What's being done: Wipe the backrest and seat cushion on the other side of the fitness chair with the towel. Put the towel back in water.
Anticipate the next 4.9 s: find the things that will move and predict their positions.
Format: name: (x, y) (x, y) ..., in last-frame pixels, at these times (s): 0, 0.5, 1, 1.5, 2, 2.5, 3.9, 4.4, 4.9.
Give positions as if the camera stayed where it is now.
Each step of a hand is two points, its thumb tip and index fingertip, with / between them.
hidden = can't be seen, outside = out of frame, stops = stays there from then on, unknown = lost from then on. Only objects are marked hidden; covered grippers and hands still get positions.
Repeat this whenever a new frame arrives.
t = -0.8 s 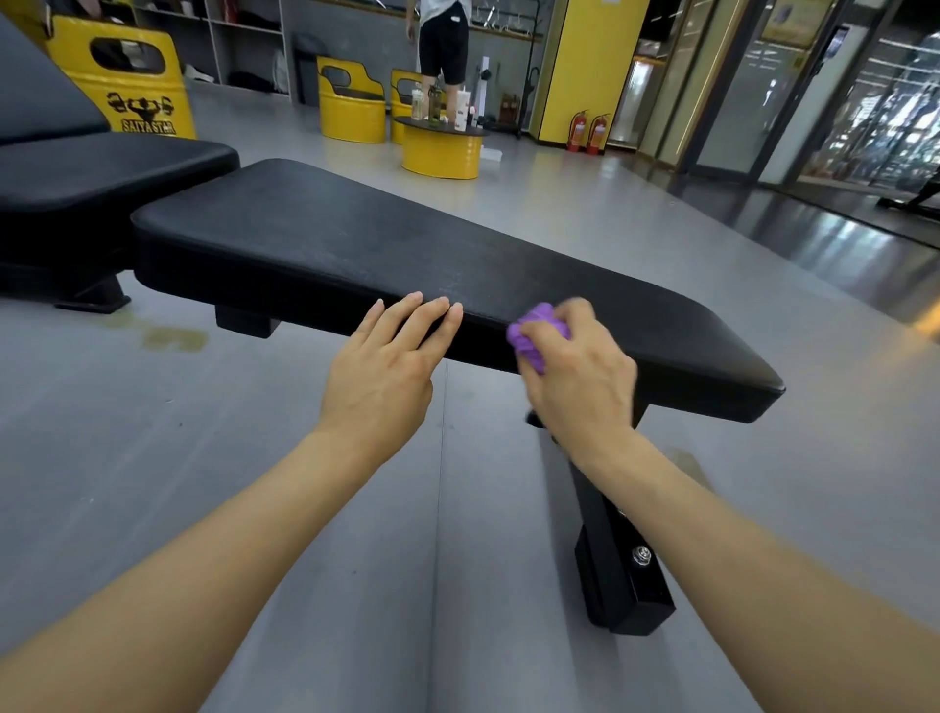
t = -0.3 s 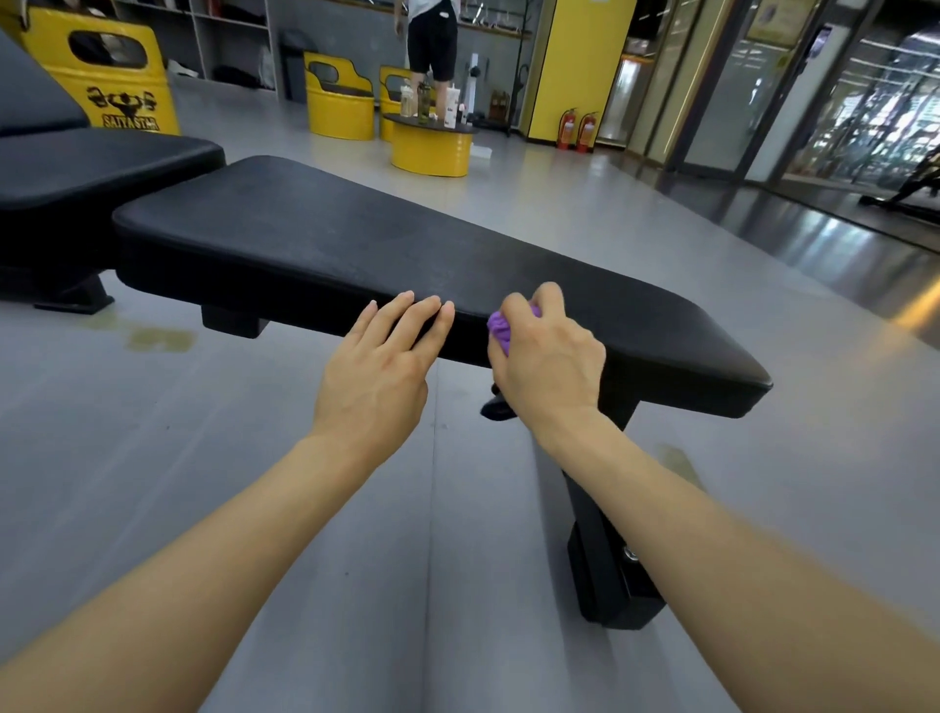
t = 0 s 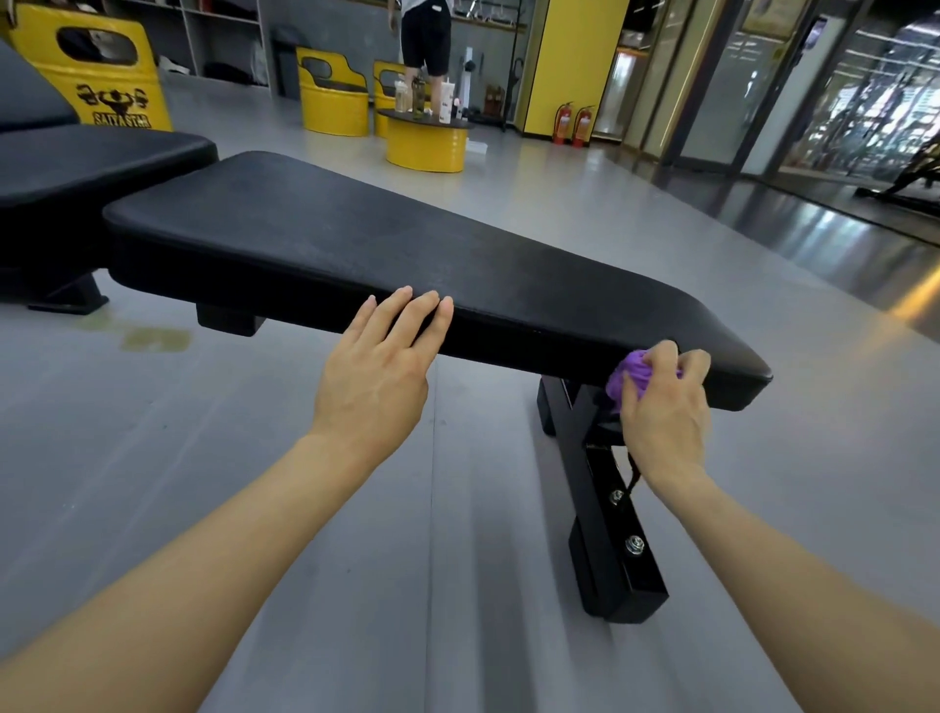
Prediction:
purple towel with black trim: (630, 378) (651, 376) (669, 375) (761, 416) (763, 413) (752, 407) outside outside outside
left hand: (398, 365)/(433, 302) (474, 375)/(515, 321) (575, 361)/(620, 324) (638, 376)/(681, 344) (649, 393)/(697, 363) (649, 399)/(695, 365) outside/(896, 253) outside outside
right hand: (637, 374)/(652, 362) (644, 394)/(655, 375) (658, 391)/(677, 375) (765, 418)/(769, 403) (765, 416)/(759, 389) (755, 409)/(769, 396) outside outside outside

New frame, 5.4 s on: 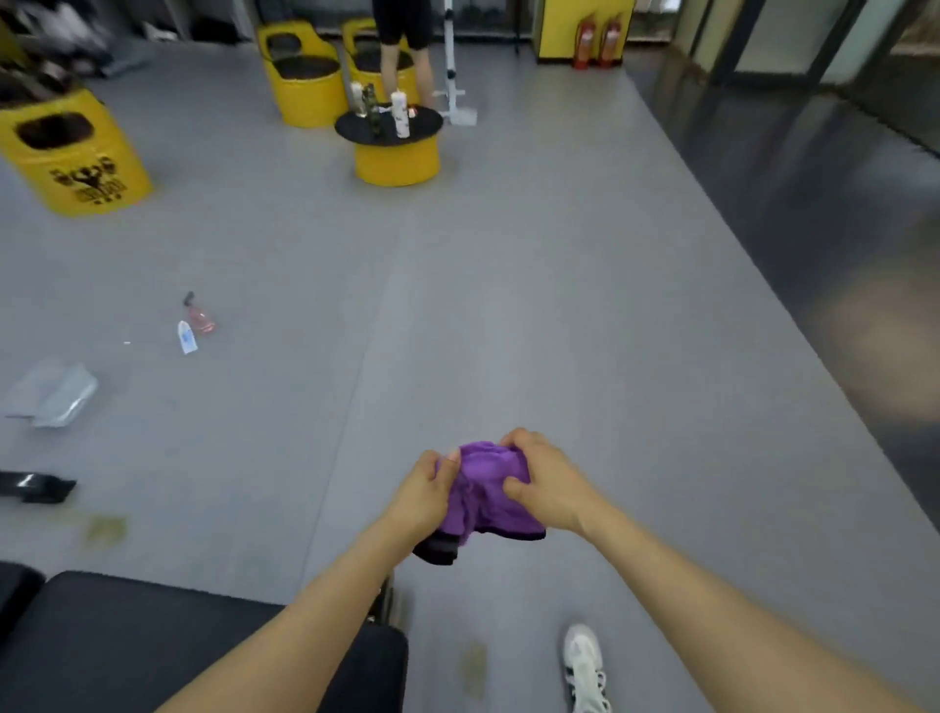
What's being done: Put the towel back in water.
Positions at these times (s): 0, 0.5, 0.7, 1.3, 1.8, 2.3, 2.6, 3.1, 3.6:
purple towel with black trim: (482, 494) (384, 321) (329, 286) (160, 212) (33, 201) outside outside outside outside
left hand: (455, 448)/(453, 476) (359, 325)/(365, 337) (302, 298)/(316, 295) (122, 202)/(141, 197) (19, 207)/(13, 212) outside outside outside outside
right hand: (509, 476)/(499, 446) (404, 280)/(407, 288) (337, 253)/(336, 254) (172, 201)/(142, 199) (31, 190)/(30, 191) outside outside outside outside

